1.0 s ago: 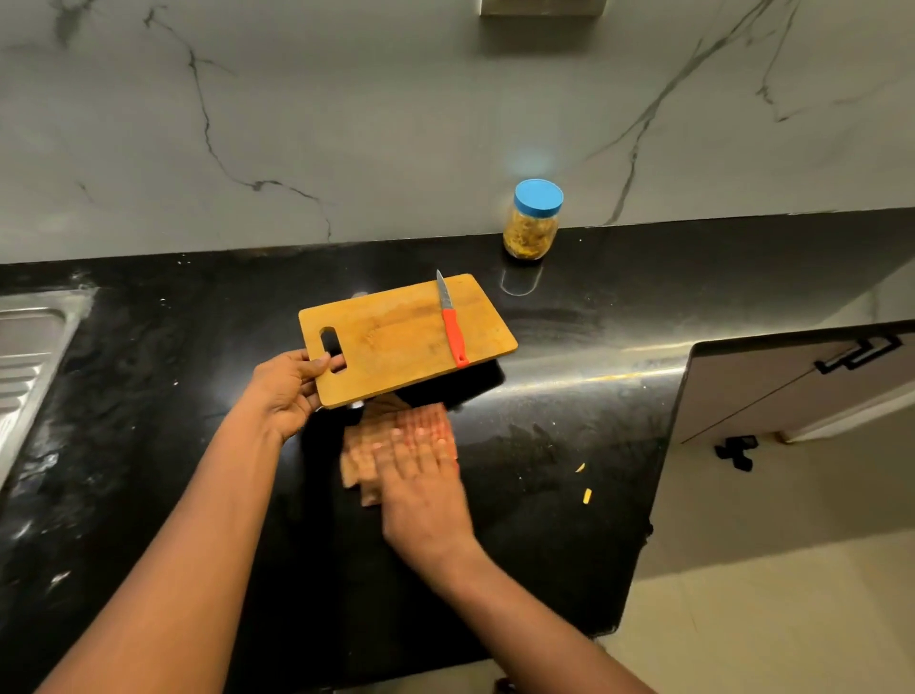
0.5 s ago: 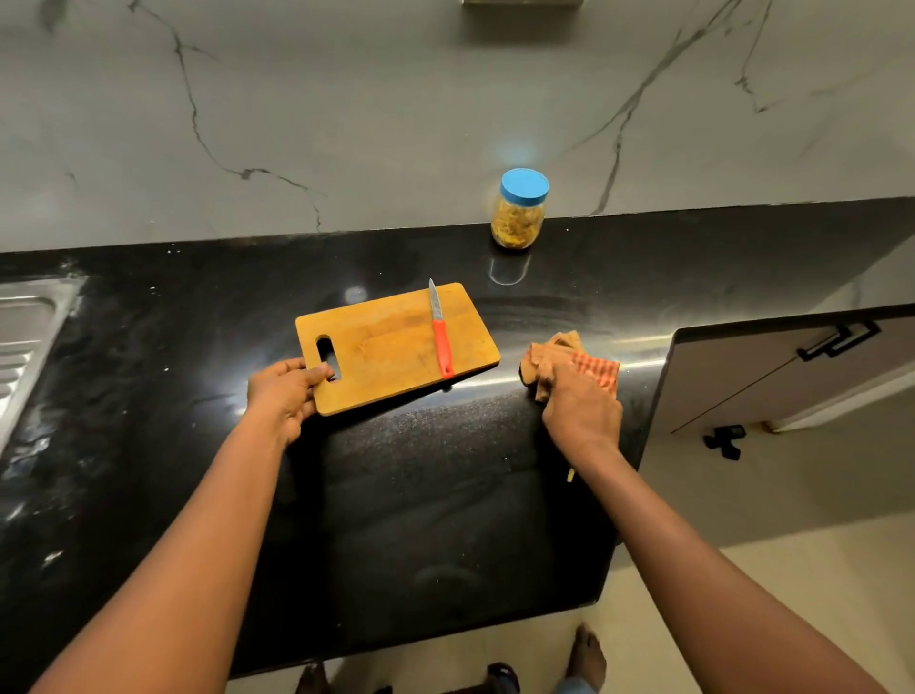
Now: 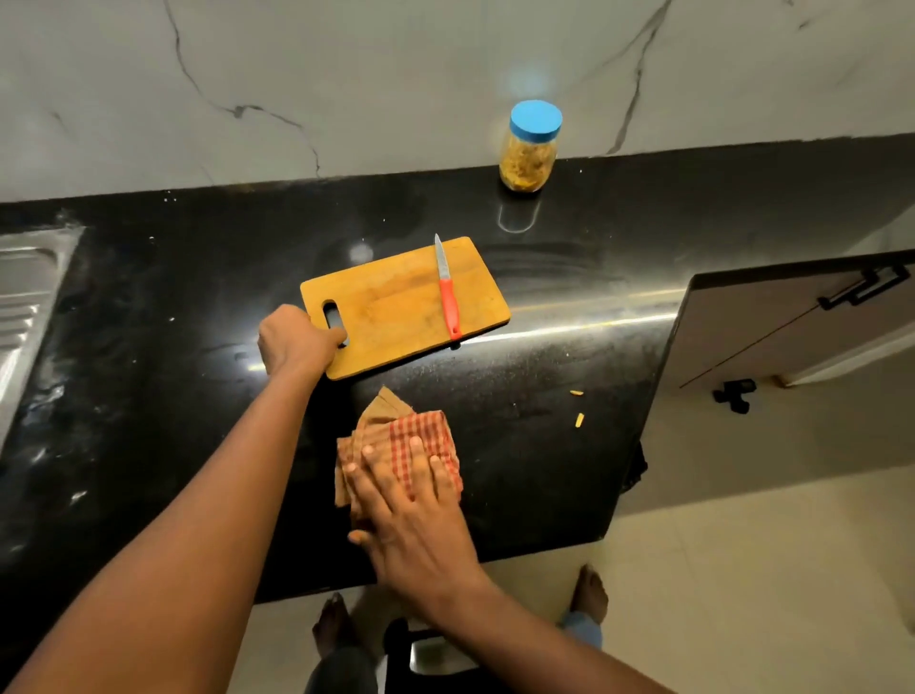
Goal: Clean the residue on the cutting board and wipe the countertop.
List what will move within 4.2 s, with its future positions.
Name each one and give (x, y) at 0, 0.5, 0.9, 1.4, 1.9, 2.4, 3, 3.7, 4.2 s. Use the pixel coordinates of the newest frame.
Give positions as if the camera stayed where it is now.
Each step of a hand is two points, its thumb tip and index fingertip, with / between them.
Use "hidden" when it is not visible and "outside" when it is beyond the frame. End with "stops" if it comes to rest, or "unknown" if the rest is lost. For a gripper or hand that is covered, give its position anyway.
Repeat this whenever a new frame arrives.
wooden cutting board: (406, 306) (401, 341) (399, 347) (403, 354) (413, 351) stops
red-handled knife: (448, 289) (444, 331) (446, 335) (451, 336) (465, 327) stops
orange checkered cloth: (397, 451) (498, 452) (553, 383) (589, 326) (537, 330) (553, 331) stops
thin yellow food scrap: (576, 392) (576, 392) (576, 392) (576, 392) (576, 392) (631, 340) hidden hidden hidden
thicker yellow food scrap: (579, 419) (579, 419) (579, 419) (579, 419) (579, 419) (665, 357) hidden hidden (664, 429)
left hand: (344, 338)/(314, 341) (320, 353)/(303, 378) (321, 367)/(308, 388) (327, 373)/(314, 400) (376, 334)/(364, 309) (636, 342)/(641, 328) (635, 331)/(630, 331) (714, 404)/(705, 406) (637, 435)/(646, 435)
right hand: (353, 527)/(361, 459) (485, 518)/(471, 462) (537, 425)/(533, 378) (584, 331)/(580, 295) (504, 349)/(524, 315) (676, 350)/(680, 340) (661, 354)/(659, 354) (738, 405)/(732, 399) (680, 428)/(669, 422)

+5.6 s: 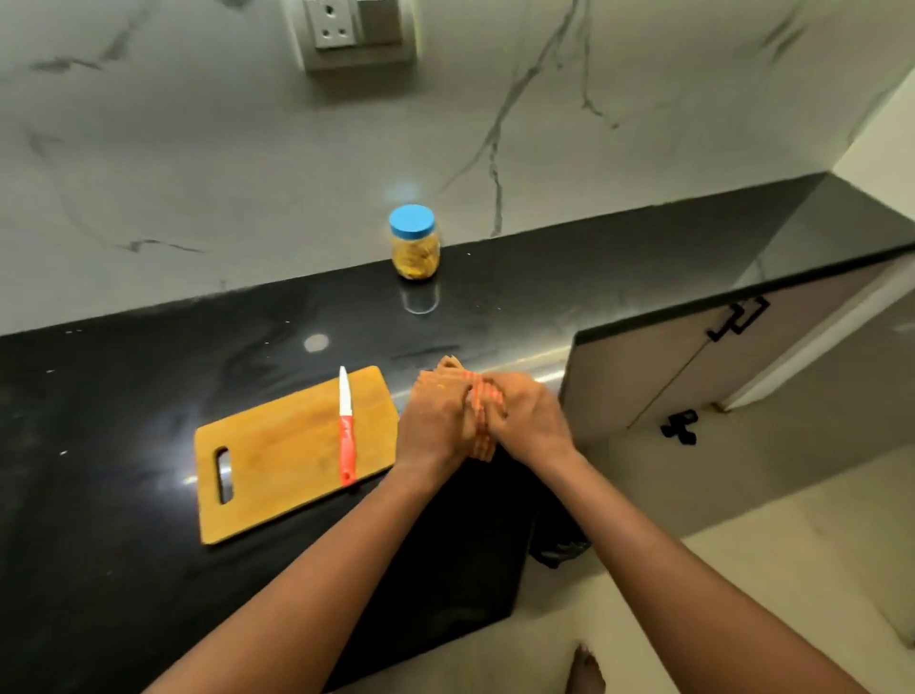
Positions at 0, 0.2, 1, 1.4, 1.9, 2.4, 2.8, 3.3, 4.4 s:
wooden cutting board: (299, 452) (299, 452) (299, 452) (299, 452) (299, 452) (299, 452) (299, 452) (313, 446) (343, 461)
red-handled knife: (346, 425) (346, 425) (346, 425) (346, 425) (346, 425) (346, 425) (346, 425) (360, 425) (388, 448)
orange checkered cloth: (465, 403) (458, 394) (567, 370) (507, 370) (527, 415) (563, 404) (419, 523) (546, 416) (360, 314)
left hand: (473, 393)/(472, 399) (365, 420)/(366, 409) (359, 446)/(335, 419) (372, 442)/(348, 414) (369, 445)/(344, 418) (370, 443)/(344, 414) (301, 428)/(297, 412) (310, 457)/(285, 432) (312, 448)/(298, 432)
right hand: (486, 399)/(483, 380) (418, 433)/(432, 381) (548, 376)/(558, 354) (492, 378)/(494, 341) (500, 439)/(508, 399) (547, 409)/(561, 380) (393, 579)/(392, 519) (534, 442)/(540, 410) (335, 325)/(332, 299)

